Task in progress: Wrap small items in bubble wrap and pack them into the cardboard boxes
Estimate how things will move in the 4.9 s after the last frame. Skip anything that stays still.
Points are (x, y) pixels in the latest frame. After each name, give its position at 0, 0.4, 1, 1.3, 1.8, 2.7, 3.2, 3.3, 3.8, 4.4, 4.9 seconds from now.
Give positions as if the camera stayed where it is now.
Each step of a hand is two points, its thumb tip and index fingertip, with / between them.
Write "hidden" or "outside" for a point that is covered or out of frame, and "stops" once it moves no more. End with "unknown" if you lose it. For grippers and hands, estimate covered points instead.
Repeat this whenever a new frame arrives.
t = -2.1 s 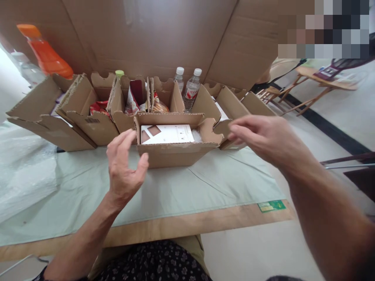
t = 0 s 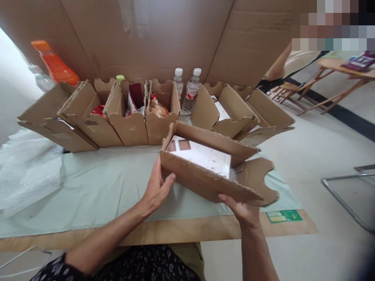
cardboard box with white carton: (211, 165) (215, 149) (202, 130) (197, 117) (188, 103) stops
cardboard box with red cracker packet: (162, 113) (162, 113) (162, 113) (162, 113) (162, 113) (197, 190) (176, 141) stops
bubble wrap sheet: hidden hidden hidden hidden hidden hidden hidden hidden (22, 154) (133, 190) (140, 192)
left hand: (173, 175)/(163, 156) (202, 172)/(190, 150) (176, 150)/(175, 143) (178, 152)/(178, 144) (180, 152)/(180, 143) (155, 215)/(146, 190) (121, 174)/(122, 162) (90, 178)/(85, 167) (23, 146)/(20, 147) (125, 212)/(142, 198) (126, 212)/(144, 205)

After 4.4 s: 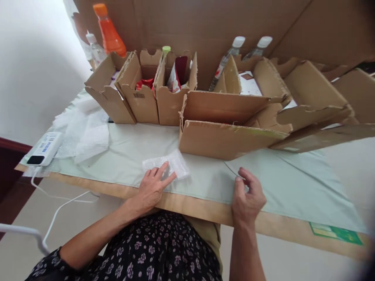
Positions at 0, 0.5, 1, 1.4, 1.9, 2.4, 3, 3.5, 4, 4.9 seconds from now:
bubble wrap sheet: (167, 166) (174, 170) (185, 174) (185, 174) (195, 177) (196, 177) (194, 177) (186, 176) (189, 181) (190, 183)
left hand: (159, 183)/(174, 175) (161, 183)/(177, 181) (180, 187)/(183, 170) (177, 182)/(184, 168) (169, 173)/(174, 156) (168, 172)/(169, 155) (174, 175)/(179, 163) (188, 189)/(193, 182) (191, 199)/(193, 189) (181, 185)/(184, 180)
right hand: (235, 177)/(236, 169) (201, 177)/(197, 173) (187, 185)/(183, 171) (197, 185)/(197, 172) (216, 181)/(222, 170) (219, 186)/(228, 171) (216, 184)/(220, 169) (210, 186)/(211, 172) (208, 183)/(210, 176) (198, 197)/(198, 188)

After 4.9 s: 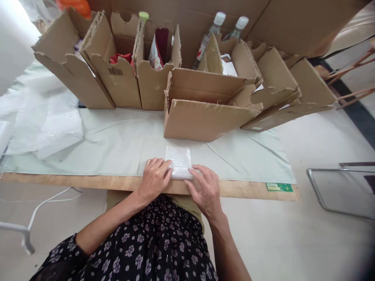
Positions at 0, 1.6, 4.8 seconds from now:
bubble wrap sheet: (179, 164) hidden (167, 142)
left hand: (170, 167)/(172, 163) (181, 117)/(184, 97) (180, 197)/(179, 168)

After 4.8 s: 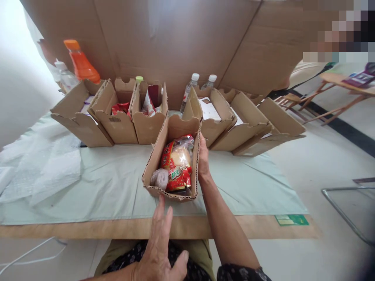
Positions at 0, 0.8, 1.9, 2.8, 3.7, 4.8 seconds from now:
cardboard box with red cracker packet: hidden (181, 137) (179, 101) stops
cardboard box with maroon and white pouch: (149, 112) (149, 112) (149, 112) (185, 187) (199, 144) (199, 144)
bubble wrap sheet: (56, 176) (56, 176) (56, 176) (56, 176) (56, 176) (167, 213)
left hand: (176, 245)/(170, 210) (189, 196)/(186, 167) (143, 198)/(148, 190) (141, 203)/(130, 179) (63, 176)/(43, 166) (135, 200)/(139, 193)

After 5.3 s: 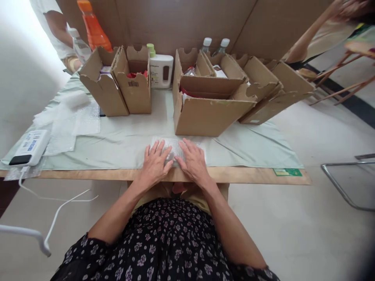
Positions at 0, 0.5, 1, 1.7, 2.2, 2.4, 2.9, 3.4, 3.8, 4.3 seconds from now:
bubble wrap sheet: (178, 151) (177, 155) (178, 154) (180, 152) (184, 155) (190, 152) (187, 154) (191, 156) (194, 169) (195, 171)
left hand: (168, 160)/(169, 149) (164, 163)/(164, 153) (164, 164)/(165, 154) (165, 164)/(166, 155) (160, 162)/(164, 157) (160, 155)/(165, 155) (188, 169)/(188, 150) (168, 157)/(165, 156) (175, 148)/(178, 140) (176, 191)/(192, 181)
right hand: (182, 155)/(183, 143) (204, 162)/(206, 153) (206, 161)/(206, 154) (202, 163)/(198, 155) (207, 165)/(202, 163) (215, 156)/(206, 154) (191, 166)/(188, 152) (209, 157)/(208, 155) (202, 187)/(203, 174) (206, 181)/(204, 185)

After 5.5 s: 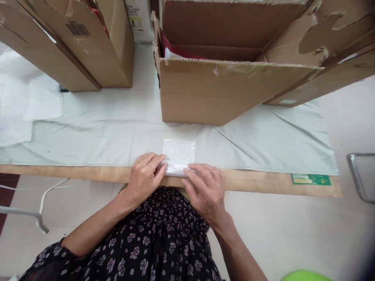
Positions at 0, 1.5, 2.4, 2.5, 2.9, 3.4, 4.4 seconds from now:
cardboard box with maroon and white pouch: (226, 66) (227, 60) (230, 59) (228, 67) (230, 121) (210, 106) (119, 89)
bubble wrap sheet: (178, 158) outside (206, 36) stops
left hand: (164, 163)/(167, 157) (200, 77)/(192, 78) (170, 84)/(142, 30) (178, 92)/(165, 58) (166, 167)/(151, 125) (160, 156)/(135, 110) (151, 175)/(114, 146)
right hand: (184, 173)/(182, 167) outside outside (268, 92)/(283, 73) (246, 151)/(266, 127) (231, 138)/(247, 114) (163, 50)/(169, 23)

